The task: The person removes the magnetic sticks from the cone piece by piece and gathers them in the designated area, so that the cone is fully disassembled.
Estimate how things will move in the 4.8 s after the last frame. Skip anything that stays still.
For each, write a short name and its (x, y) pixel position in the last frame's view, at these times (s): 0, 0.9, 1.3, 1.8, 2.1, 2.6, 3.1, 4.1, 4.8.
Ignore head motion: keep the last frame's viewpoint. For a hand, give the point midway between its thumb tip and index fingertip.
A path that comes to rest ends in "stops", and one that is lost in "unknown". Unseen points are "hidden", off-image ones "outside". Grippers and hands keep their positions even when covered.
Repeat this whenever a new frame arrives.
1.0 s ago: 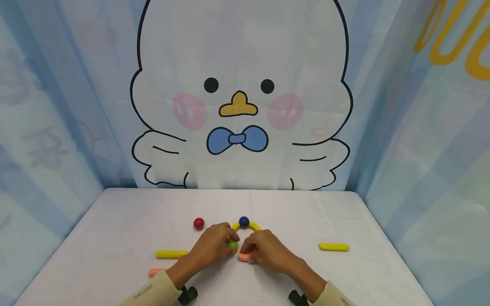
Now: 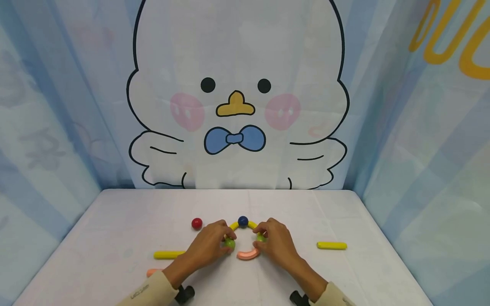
curved pink magnetic stick: (249, 255) (256, 259) (263, 260) (270, 261) (269, 259) (270, 256) (269, 255) (272, 259) (300, 246)
green magnetic ball: (229, 245) (223, 236) (220, 230) (219, 226) stops
left hand: (236, 245) (228, 236) (225, 230) (223, 226) (227, 226) (252, 231) (265, 236) stops
right hand: (256, 238) (259, 238) (262, 237) (262, 237) (263, 235) (270, 236) (269, 247) (271, 248) (296, 237)

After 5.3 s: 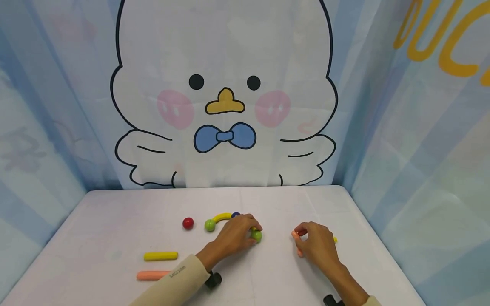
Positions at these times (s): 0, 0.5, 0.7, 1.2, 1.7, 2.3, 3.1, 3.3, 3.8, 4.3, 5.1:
green magnetic ball: (210, 225) (212, 221) (214, 220) (221, 214) (228, 207) (233, 206) stops
green magnetic ball: (256, 235) (256, 239) (256, 240) (253, 242) (247, 241) (245, 241) (242, 243) (238, 245) (220, 241) (198, 232) (170, 225)
dark blue magnetic ball: (236, 216) (239, 215) (241, 216) (247, 216) (251, 216) stops
curved yellow magnetic stick: (221, 217) (225, 215) (227, 215) (235, 211) (241, 208) (245, 208) stops
curved yellow magnetic stick: hidden hidden hidden (256, 224) (257, 228) (258, 232) stops
left hand: (260, 235) (261, 239) (262, 240) (259, 242) (254, 240) (252, 240) (248, 242) (245, 244) (227, 240) (204, 232) (177, 224)
right hand: (295, 233) (295, 234) (295, 232) (285, 230) (272, 229) (256, 222) stops

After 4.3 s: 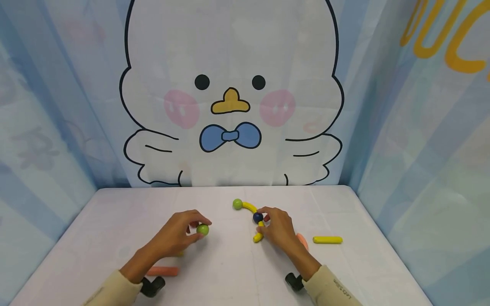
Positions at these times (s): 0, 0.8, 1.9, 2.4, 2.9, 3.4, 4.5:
green magnetic ball: (203, 229) (176, 222) (172, 222) (171, 224) stops
left hand: (209, 230) (183, 222) (179, 221) (196, 213) (233, 217) (252, 216) (256, 216)

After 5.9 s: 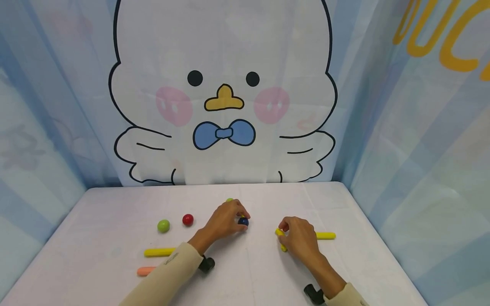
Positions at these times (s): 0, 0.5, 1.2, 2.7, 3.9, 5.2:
green magnetic ball: (230, 201) (235, 202) (240, 204) (245, 208) stops
dark blue magnetic ball: (243, 222) (242, 223) (241, 226) (237, 231) (200, 236) (163, 234)
curved yellow magnetic stick: hidden (244, 209) (247, 214) (249, 223) stops
left hand: (250, 222) (248, 223) (248, 225) (244, 231) (206, 235) (171, 234)
right hand: (281, 233) (271, 224) (254, 212) (247, 209) stops

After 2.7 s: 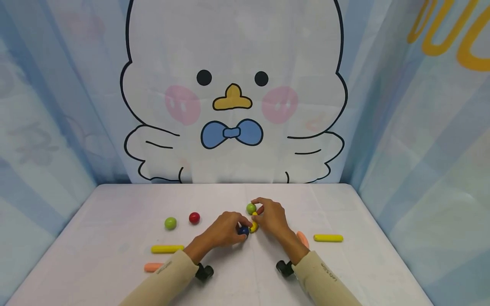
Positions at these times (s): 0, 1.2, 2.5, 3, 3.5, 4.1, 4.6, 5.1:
green magnetic ball: (251, 208) (251, 209) (251, 209) (251, 209) (250, 210) (248, 213) (247, 213) (243, 218)
dark blue magnetic ball: (243, 231) (206, 234) (170, 232) stops
left hand: (250, 231) (212, 234) (178, 232) (176, 230) (177, 232) (190, 220) (223, 217) (241, 217)
right hand: (254, 209) (254, 209) (254, 209) (254, 209) (253, 210) (254, 213) (254, 218) (253, 223)

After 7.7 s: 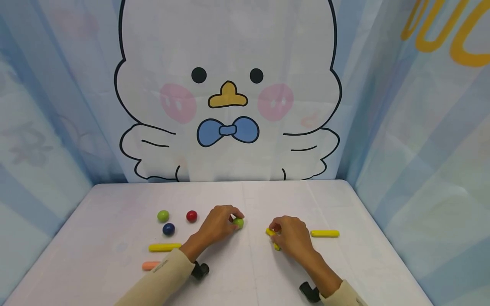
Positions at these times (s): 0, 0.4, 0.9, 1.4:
green magnetic ball: (239, 224) (232, 228) (209, 233) (188, 230)
left hand: (243, 222) (236, 227) (213, 232) (193, 230)

